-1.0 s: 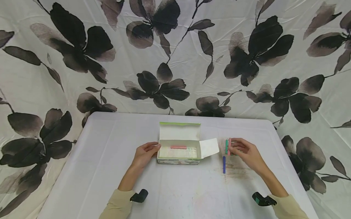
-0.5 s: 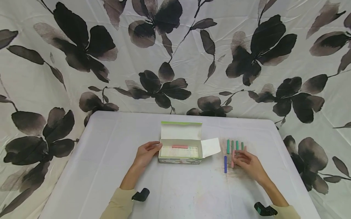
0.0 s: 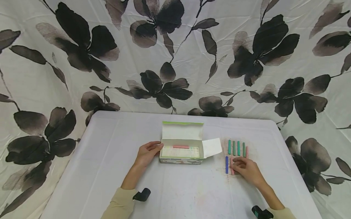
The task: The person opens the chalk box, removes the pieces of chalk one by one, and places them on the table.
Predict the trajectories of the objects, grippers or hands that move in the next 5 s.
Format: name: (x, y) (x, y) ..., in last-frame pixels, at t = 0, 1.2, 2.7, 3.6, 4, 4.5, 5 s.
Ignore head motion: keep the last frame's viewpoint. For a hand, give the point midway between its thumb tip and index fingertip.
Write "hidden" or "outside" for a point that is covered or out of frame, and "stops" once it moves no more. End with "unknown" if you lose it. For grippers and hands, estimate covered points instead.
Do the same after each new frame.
light blue chalk stick: hidden hidden hidden hidden (175, 156) (180, 149) (192, 142)
right hand: (225, 162) (223, 139) (176, 147) (171, 155) (171, 154) (173, 147) (184, 140)

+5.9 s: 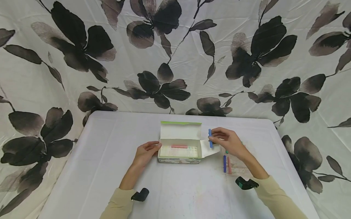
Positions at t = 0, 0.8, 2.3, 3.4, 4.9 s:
light blue chalk stick: (211, 138) (229, 146) (235, 164) stops
right hand: (205, 136) (224, 143) (230, 155) (217, 134) (176, 144)

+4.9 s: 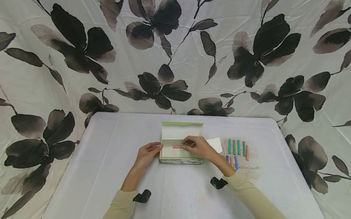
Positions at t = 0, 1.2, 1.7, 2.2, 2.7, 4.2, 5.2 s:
dark blue chalk stick: hidden hidden hidden hidden (176, 153) (213, 141) (239, 154)
right hand: (177, 145) (167, 157) (169, 158) (169, 157) (173, 153) (207, 141) (232, 154)

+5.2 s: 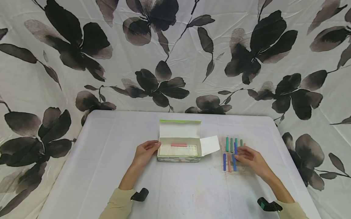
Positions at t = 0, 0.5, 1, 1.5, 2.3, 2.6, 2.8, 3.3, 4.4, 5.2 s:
dark blue chalk stick: (236, 151) (239, 161) stops
right hand: (230, 152) (233, 162) (233, 160) (230, 147) (212, 132) (202, 132) (195, 133) (182, 140) (176, 149) (172, 147)

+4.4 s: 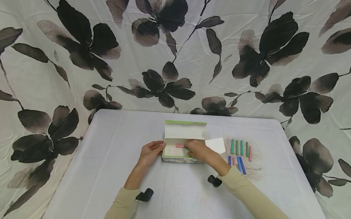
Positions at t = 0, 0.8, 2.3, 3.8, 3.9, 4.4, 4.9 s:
pink chalk stick: (183, 146) (182, 147) (201, 141) (239, 150) (241, 152) (249, 161) (248, 167)
right hand: (181, 150) (176, 148) (195, 142) (233, 149) (235, 150) (242, 159) (242, 167)

